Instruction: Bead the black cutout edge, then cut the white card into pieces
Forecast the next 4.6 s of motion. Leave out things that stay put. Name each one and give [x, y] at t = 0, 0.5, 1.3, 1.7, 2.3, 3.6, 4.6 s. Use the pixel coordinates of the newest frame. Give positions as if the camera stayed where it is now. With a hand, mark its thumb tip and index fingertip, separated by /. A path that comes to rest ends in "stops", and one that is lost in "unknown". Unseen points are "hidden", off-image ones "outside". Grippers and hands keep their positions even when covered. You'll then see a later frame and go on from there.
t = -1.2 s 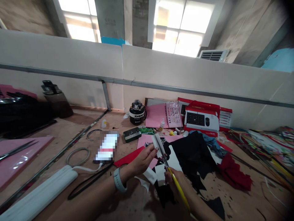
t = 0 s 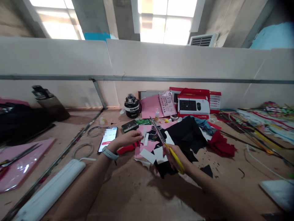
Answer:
narrow white card strip: [147, 139] [154, 136] [144, 121] [141, 121] [142, 123] stops
left hand: [146, 137]/[141, 140] [154, 140]/[153, 144] [148, 127]/[149, 128] [145, 126]/[146, 128] [147, 128]/[148, 130] stops
right hand: [162, 145]/[165, 156] [161, 144]/[164, 151] [164, 149]/[160, 155] [162, 152]/[159, 158] [161, 154]/[158, 158] [162, 153]/[160, 161] [160, 153]/[160, 162]

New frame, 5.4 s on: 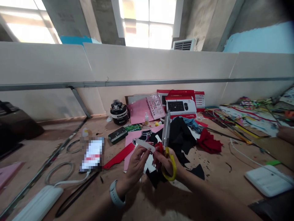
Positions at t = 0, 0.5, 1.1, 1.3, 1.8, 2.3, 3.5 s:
yellow and red handled scissors: [166, 148] [167, 148] [161, 146] [156, 148] [153, 155] stops
narrow white card strip: [146, 145] [147, 154] [142, 150] [135, 143] [134, 147] stops
right hand: [154, 152]/[155, 154] [155, 155]/[157, 157] [154, 151]/[156, 155] [156, 157]/[153, 159] [149, 166]/[150, 165] [151, 164]/[152, 167] [152, 160]/[154, 168]

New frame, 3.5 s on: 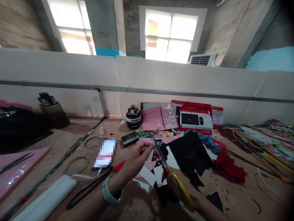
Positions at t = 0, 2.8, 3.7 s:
yellow and red handled scissors: [166, 167] hidden [163, 177]
narrow white card strip: [150, 155] [140, 153] [140, 153]
left hand: [153, 147]/[154, 148] [143, 154]/[143, 161] [142, 155]/[143, 160]

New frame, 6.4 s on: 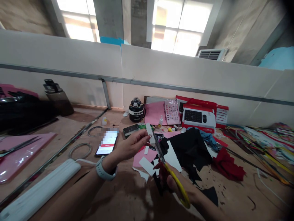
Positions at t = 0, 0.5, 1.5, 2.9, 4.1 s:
left hand: [151, 137]/[149, 142] [152, 137]/[151, 142] [152, 137]/[149, 143] [151, 137]/[151, 142] [152, 139]/[155, 142]
right hand: [167, 176]/[157, 172] [166, 174]/[157, 173] [167, 172]/[156, 173] [165, 170]/[159, 180] [164, 169]/[161, 177]

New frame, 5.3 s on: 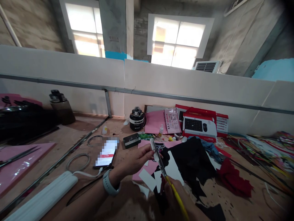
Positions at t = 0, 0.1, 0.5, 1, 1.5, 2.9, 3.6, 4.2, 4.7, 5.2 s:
yellow and red handled scissors: [165, 177] [166, 177] [166, 177] [178, 163] [175, 164] [163, 178] stops
narrow white card strip: [154, 150] [154, 150] [155, 151] [160, 173] [157, 170] [145, 143] stops
left hand: [156, 152]/[159, 156] [157, 153]/[157, 159] [157, 152]/[160, 158] [165, 174]/[164, 178] [161, 174]/[156, 178] [143, 143]/[146, 145] [145, 145]/[148, 146] stops
right hand: [163, 179]/[161, 193] [165, 180]/[161, 194] [164, 179]/[163, 195] [168, 167]/[168, 171] [166, 173]/[168, 177] [165, 197]/[158, 191] [164, 192]/[161, 195] [164, 188]/[163, 197] [164, 185]/[162, 195] [163, 186]/[162, 194]

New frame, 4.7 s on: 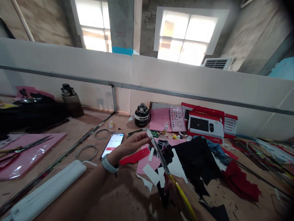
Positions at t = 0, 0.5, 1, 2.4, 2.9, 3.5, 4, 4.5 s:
yellow and red handled scissors: [168, 174] [168, 174] [169, 174] [169, 174] [169, 173] [170, 174] [169, 174] [180, 167]
narrow white card strip: [152, 138] [152, 139] [153, 141] [155, 145] [156, 146] [157, 146] [157, 146] [162, 156]
left hand: [152, 139]/[154, 143] [152, 140]/[153, 143] [153, 142]/[154, 145] [152, 138]/[153, 144] [153, 140]/[153, 145] [153, 140]/[154, 146] [153, 140]/[154, 146] [159, 149]/[159, 152]
right hand: [169, 180]/[166, 189] [167, 181]/[165, 189] [170, 181]/[167, 190] [167, 178]/[168, 189] [168, 179]/[166, 186] [167, 177]/[168, 190] [166, 179]/[169, 189] [170, 170]/[170, 178]

